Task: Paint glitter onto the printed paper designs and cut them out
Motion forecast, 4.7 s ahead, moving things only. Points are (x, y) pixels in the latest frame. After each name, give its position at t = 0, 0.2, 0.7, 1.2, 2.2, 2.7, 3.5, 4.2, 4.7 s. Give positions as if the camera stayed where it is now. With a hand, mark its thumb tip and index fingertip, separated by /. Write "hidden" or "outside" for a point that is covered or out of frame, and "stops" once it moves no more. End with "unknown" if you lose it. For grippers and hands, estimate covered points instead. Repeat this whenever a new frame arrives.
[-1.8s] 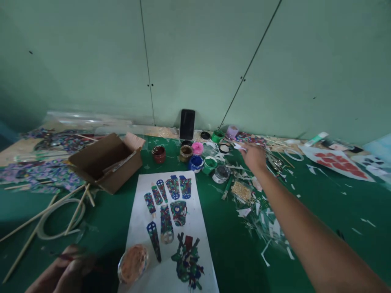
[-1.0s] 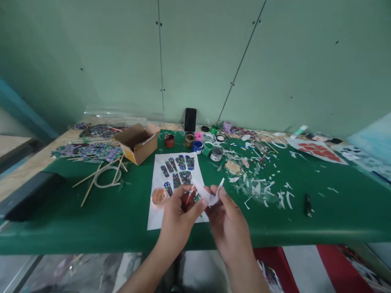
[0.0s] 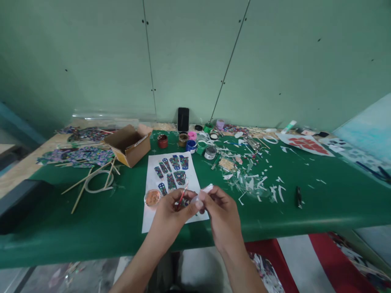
thin red paintbrush: (181, 198) (180, 198) (183, 201) (177, 195) (172, 202) (111, 175) (110, 184) (115, 177) (120, 178)
small white paper scrap: (203, 195) (203, 197) (200, 204) (196, 200) (210, 201) (214, 190) (215, 189) (210, 189) (196, 200)
left hand: (206, 204)/(197, 201) (205, 206)/(196, 204) (205, 209)/(199, 210) (204, 203)/(191, 197) (186, 200)/(178, 211) (117, 175)/(121, 178) (116, 178)/(122, 182) (119, 179)/(121, 179) unknown
right hand: (199, 191)/(201, 200) (201, 192)/(206, 201) (203, 191)/(207, 187) (198, 198)/(196, 201) (215, 208)/(207, 204) (214, 189)/(216, 187) (217, 189)/(218, 183) (210, 190)/(208, 188) (203, 200)/(194, 199)

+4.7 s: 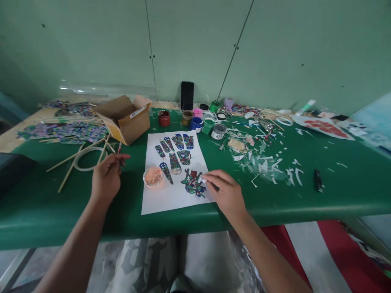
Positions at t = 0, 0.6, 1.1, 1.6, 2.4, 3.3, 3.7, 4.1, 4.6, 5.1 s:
jar of peach paint: (153, 177) (153, 177) (153, 177) (153, 177) (153, 177) (155, 175) (155, 175) (159, 177) (163, 181) (162, 181)
thin red paintbrush: (111, 152) (118, 154) (121, 154) (121, 153) (188, 171) (215, 169) (213, 170) (219, 168) (183, 174) (181, 173)
small white paper scrap: (202, 179) (195, 183) (193, 182) (210, 168) hidden hidden hidden hidden hidden hidden
right hand: (210, 179)/(199, 178) (206, 183)/(195, 187) (204, 183)/(197, 192) (211, 170)/(208, 171) (190, 192)/(178, 178) (208, 159)/(207, 176) (205, 162)/(206, 178) (214, 158)/(211, 173) (175, 165)/(171, 177) (172, 164)/(169, 178)

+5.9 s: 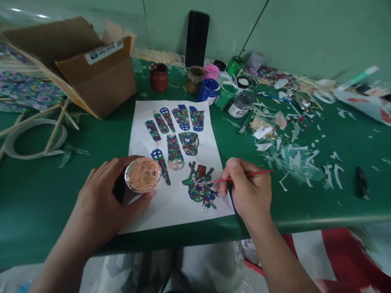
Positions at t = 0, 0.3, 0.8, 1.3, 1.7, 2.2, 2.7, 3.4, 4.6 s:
thin red paintbrush: (239, 177) (237, 176) (236, 175) (235, 175) (235, 175) (238, 170) (234, 170) (235, 170) (239, 170)
right hand: (230, 157)/(224, 183) (219, 160)/(222, 184) (219, 160)/(223, 185) (218, 159)/(222, 184) (219, 159)/(222, 184) (218, 156)/(229, 180) (212, 158)/(223, 182) (215, 156)/(227, 181) (224, 155)/(232, 180)

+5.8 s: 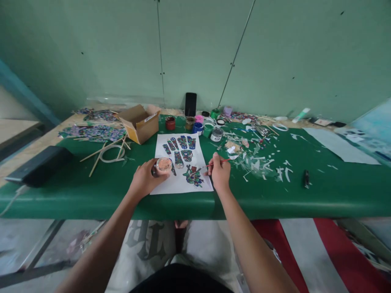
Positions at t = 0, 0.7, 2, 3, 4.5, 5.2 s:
right hand: (215, 151)/(210, 165) (224, 150)/(215, 162) (223, 151)/(215, 163) (221, 149)/(214, 162) (216, 150)/(211, 162) (215, 150)/(211, 162)

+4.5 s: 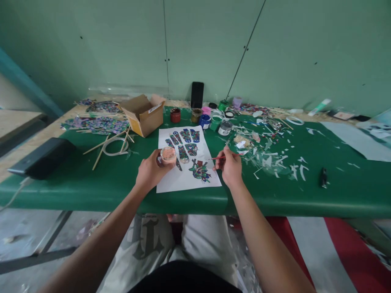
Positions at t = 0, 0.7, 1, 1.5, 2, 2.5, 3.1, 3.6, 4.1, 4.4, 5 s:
thin red paintbrush: (224, 157) (225, 156) (225, 157) (226, 156) (224, 158) (196, 156) (206, 158) (187, 157) (187, 157) (210, 155) (221, 162)
right hand: (226, 144)/(220, 157) (224, 143)/(219, 156) (225, 143)/(221, 156) (226, 143)/(220, 156) (222, 146)/(216, 160) (189, 143)/(188, 160) (205, 144)/(199, 162) (184, 144)/(181, 160) (180, 145)/(178, 159) (210, 140)/(205, 159) (209, 154)/(214, 170)

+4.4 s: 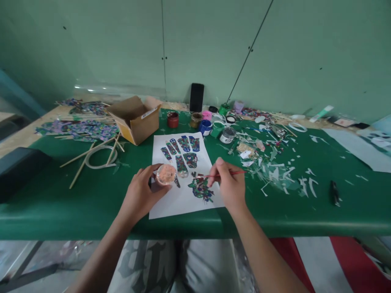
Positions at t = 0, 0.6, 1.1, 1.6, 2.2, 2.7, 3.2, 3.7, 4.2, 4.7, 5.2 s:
jar of peach paint: (165, 175) (162, 171) (163, 172) (163, 171) (164, 172) (172, 179) (171, 178) (167, 174) (166, 174) (167, 175) (169, 178)
thin red paintbrush: (217, 176) (227, 181) (227, 182) (227, 182) (232, 183) (197, 177) (212, 178) (233, 196) (232, 196) (238, 196) (192, 177)
left hand: (167, 183)/(162, 167) (169, 177)/(160, 166) (169, 177)/(160, 166) (169, 177)/(160, 166) (169, 178)/(161, 165) (168, 185)/(170, 169) (169, 184)/(170, 167) (170, 180)/(165, 166) (170, 180)/(164, 167) (171, 183)/(165, 168) (166, 186)/(166, 170)
right hand: (217, 158)/(210, 179) (214, 170)/(219, 189) (213, 171)/(220, 191) (214, 171)/(221, 190) (219, 171)/(224, 190) (181, 166)/(183, 182) (202, 166)/(200, 182) (217, 181)/(221, 201) (217, 181)/(222, 201) (225, 180)/(225, 200) (180, 167)/(178, 180)

